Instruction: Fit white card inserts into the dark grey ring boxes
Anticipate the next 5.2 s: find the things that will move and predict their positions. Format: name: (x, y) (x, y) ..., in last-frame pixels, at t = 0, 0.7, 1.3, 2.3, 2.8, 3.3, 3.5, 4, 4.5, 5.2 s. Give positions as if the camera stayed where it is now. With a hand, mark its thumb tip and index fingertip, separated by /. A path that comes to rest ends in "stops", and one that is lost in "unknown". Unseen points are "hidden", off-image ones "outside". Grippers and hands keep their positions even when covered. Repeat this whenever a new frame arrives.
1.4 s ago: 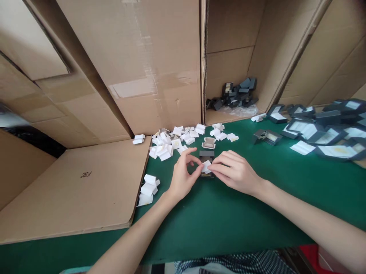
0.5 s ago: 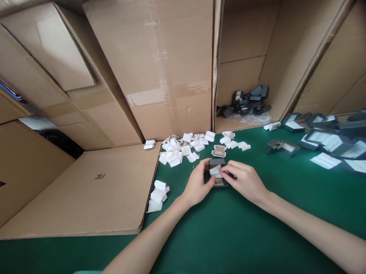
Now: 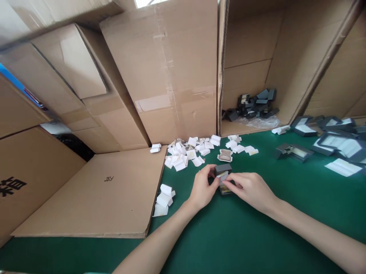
left hand: (220, 178)/(222, 170) (216, 178)/(218, 176) (216, 178)/(219, 177) (218, 186)/(220, 177) (219, 186)/(221, 175) (216, 178)/(220, 178) (216, 178)/(220, 179) (215, 179)/(217, 179) (214, 179)/(216, 178) (211, 177)/(214, 166)
right hand: (226, 181)/(229, 187) (226, 189)/(227, 199) (226, 190)/(226, 199) (229, 186)/(221, 178) (229, 187)/(226, 188) (229, 189)/(224, 187) (228, 188)/(221, 179) (227, 188)/(218, 179) (221, 182)/(223, 185) (236, 165)/(230, 160)

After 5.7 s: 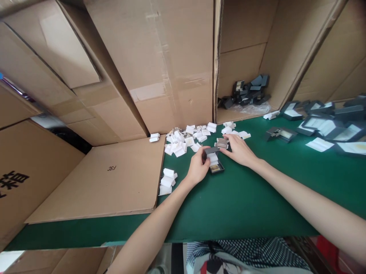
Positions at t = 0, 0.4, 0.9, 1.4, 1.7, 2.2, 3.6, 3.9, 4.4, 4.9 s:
small folded white card insert: (213, 158) (211, 157) hidden hidden hidden hidden (207, 168) (207, 168) hidden hidden
ridged white card insert: (222, 142) (224, 144) (220, 150) (218, 151) (218, 151) (219, 154) (217, 152) (216, 151) (216, 154) (218, 153)
left hand: (208, 159)/(211, 149) (205, 158)/(206, 143) (220, 161)/(216, 147) (217, 159)/(215, 145) (214, 159)/(215, 145) (216, 161)/(217, 146) (216, 157)/(212, 150) (214, 156)/(213, 147) (218, 162)/(213, 146) (219, 162)/(213, 156)
right hand: (220, 149)/(221, 137) (223, 151)/(226, 136) (226, 152)/(219, 145) (226, 152)/(221, 143) (227, 157)/(221, 146) (228, 160)/(223, 149) (223, 162)/(224, 155) (225, 157)/(222, 154) (223, 161)/(221, 153) (223, 161)/(223, 153)

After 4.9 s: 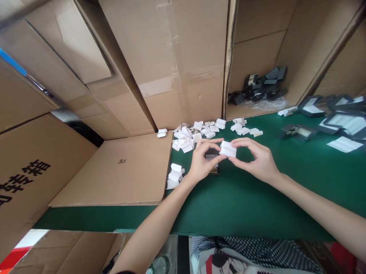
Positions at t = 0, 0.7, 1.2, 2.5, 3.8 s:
dark grey ring box: (213, 161) (211, 163) (215, 162) (221, 159) (217, 153)
ridged white card insert: (228, 149) (222, 161) (220, 164) (224, 165) (219, 158)
left hand: (228, 158)/(222, 152) (212, 148)/(213, 144) (217, 148)/(219, 150) (226, 172)/(226, 148) (225, 164)/(217, 145)
right hand: (233, 158)/(233, 150) (230, 168)/(225, 161) (228, 167)/(221, 163) (230, 168)/(220, 164) (225, 159)/(228, 159)

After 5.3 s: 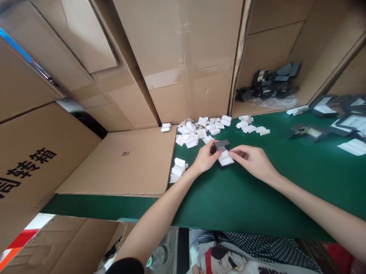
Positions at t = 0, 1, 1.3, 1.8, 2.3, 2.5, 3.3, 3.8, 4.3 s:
left hand: (221, 151)/(222, 145) (219, 152)/(222, 147) (221, 153)/(223, 148) (224, 154)/(225, 148) (222, 152)/(219, 153) (222, 152)/(219, 153) (221, 153)/(220, 153) (221, 153)/(221, 153) (225, 154)/(223, 150)
right hand: (231, 154)/(230, 156) (228, 155)/(226, 156) (227, 153)/(225, 157) (226, 155)/(226, 157) (229, 160)/(226, 160) (230, 160)/(228, 160) (228, 157)/(225, 159) (228, 156)/(226, 160) (240, 158)/(227, 158)

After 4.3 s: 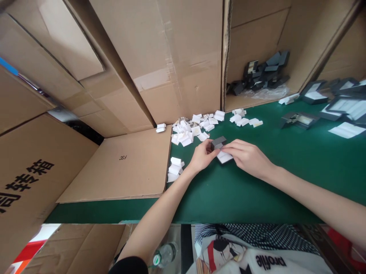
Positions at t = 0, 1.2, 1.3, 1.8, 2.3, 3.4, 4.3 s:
white card insert with flaps: (256, 123) (256, 123) (256, 123) (256, 123) (256, 123) (257, 139) hidden
left hand: (219, 150)/(217, 146) (220, 152)/(217, 147) (221, 151)/(216, 148) (216, 150)/(215, 151) (216, 150)/(218, 147) (213, 157)/(219, 141) (204, 143)/(201, 129)
right hand: (234, 152)/(221, 153) (236, 151)/(226, 154) (236, 151)/(228, 156) (234, 151)/(221, 151) (251, 131)/(241, 129) (249, 132)/(249, 130) (247, 133)/(247, 149)

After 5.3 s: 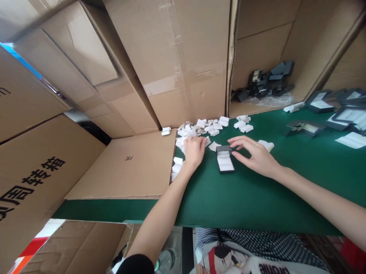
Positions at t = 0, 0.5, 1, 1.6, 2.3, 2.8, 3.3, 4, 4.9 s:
dark grey ring box: (225, 159) (237, 162) (242, 171) (242, 171) (229, 167) (235, 164) (235, 163) (233, 166) (226, 158)
ridged white card insert: (226, 164) (242, 165) (247, 173) (247, 173) (230, 170) (236, 167) (236, 167) (234, 171) (228, 166)
flat white card insert: (206, 141) (211, 144) (222, 154) (223, 153) (234, 149) (233, 157) (232, 156) (230, 159) (225, 155)
left hand: (207, 139)/(207, 144) (211, 138)/(212, 141) (229, 152)/(225, 139) (232, 156)/(228, 139) (230, 157)/(230, 152) (227, 154)/(231, 150) (228, 153)/(230, 151) (226, 157)/(226, 154) (223, 153)/(225, 147)
right hand: (235, 153)/(232, 147) (230, 153)/(231, 153) (231, 152)/(229, 152) (231, 154)/(231, 157) (240, 147)/(238, 147) (236, 155)/(231, 156) (234, 153)/(233, 151) (230, 155)/(230, 153) (231, 153)/(234, 146)

